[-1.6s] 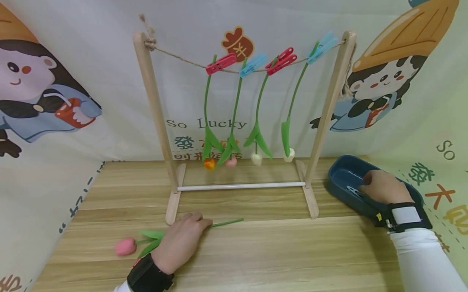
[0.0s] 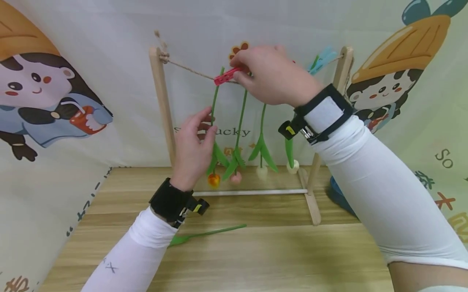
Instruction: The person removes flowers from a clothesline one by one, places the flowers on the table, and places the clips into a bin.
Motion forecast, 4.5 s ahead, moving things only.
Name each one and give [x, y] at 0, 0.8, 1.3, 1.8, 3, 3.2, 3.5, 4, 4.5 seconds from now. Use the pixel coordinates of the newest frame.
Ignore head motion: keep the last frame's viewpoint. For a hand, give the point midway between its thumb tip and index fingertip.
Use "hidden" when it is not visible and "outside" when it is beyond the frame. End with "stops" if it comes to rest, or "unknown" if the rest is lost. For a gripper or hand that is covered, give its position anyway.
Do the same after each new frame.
orange-yellow tulip: [212, 130] [210, 132] [204, 136] [191, 154] [175, 244] [174, 245] [175, 245] [175, 244] [193, 244]
pinkish red clothespin: [227, 76] [229, 80] [245, 77] [289, 114] [369, 194] [368, 200] [369, 205] stops
left hand: [211, 119] [209, 124] [203, 131] [191, 152] [200, 227] [206, 234] [208, 236] [207, 235] [206, 231]
right hand: [227, 78] [228, 83] [244, 80] [286, 116] [357, 193] [358, 199] [357, 204] [358, 205] [355, 185]

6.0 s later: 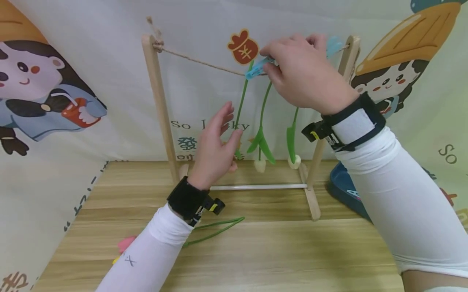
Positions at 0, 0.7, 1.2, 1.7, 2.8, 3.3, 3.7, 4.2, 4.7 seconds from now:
pale pink tulip: [237, 124] [236, 128] [230, 134] [216, 155] [183, 240] [183, 244] [183, 244] [182, 245] [206, 237]
turquoise clothespin: [258, 69] [259, 72] [275, 67] [309, 103] [371, 185] [368, 195] [367, 197] stops
left hand: [231, 119] [233, 123] [227, 131] [215, 157] [207, 225] [207, 233] [205, 233] [205, 233] [214, 203]
right hand: [256, 66] [259, 70] [276, 67] [307, 107] [362, 183] [360, 194] [359, 196] [360, 194] [353, 156]

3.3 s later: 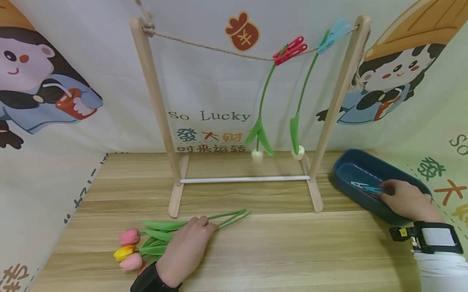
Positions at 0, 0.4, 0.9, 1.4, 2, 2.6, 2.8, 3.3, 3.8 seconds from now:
pale pink tulip: [183, 238] [183, 239] [181, 239] [131, 262] stops
white tulip with spread leaves: [260, 114] [260, 114] [260, 114] [260, 114] [260, 114] [260, 114] [260, 112] [257, 117] [249, 124]
red clothespin: [290, 51] [290, 51] [290, 51] [290, 51] [290, 51] [290, 51] [289, 54] [292, 57] [303, 53]
left hand: [207, 227] [205, 227] [205, 227] [213, 198] [231, 140] [252, 105] [256, 107] [254, 113] [247, 120]
right hand: [365, 188] [364, 190] [365, 188] [359, 149] [329, 74] [287, 52] [287, 53] [291, 58] [303, 52]

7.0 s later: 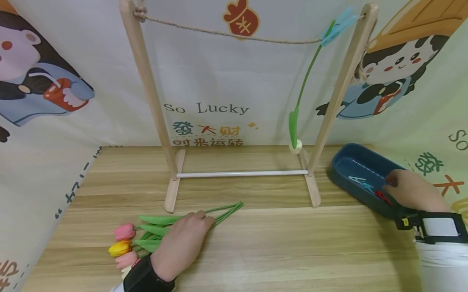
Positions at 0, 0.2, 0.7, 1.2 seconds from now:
white tulip with spread leaves: [179, 242] [196, 242] stops
left hand: [204, 222] [209, 210] [233, 152] [268, 104]
right hand: [371, 182] [373, 166] [384, 86] [349, 20]

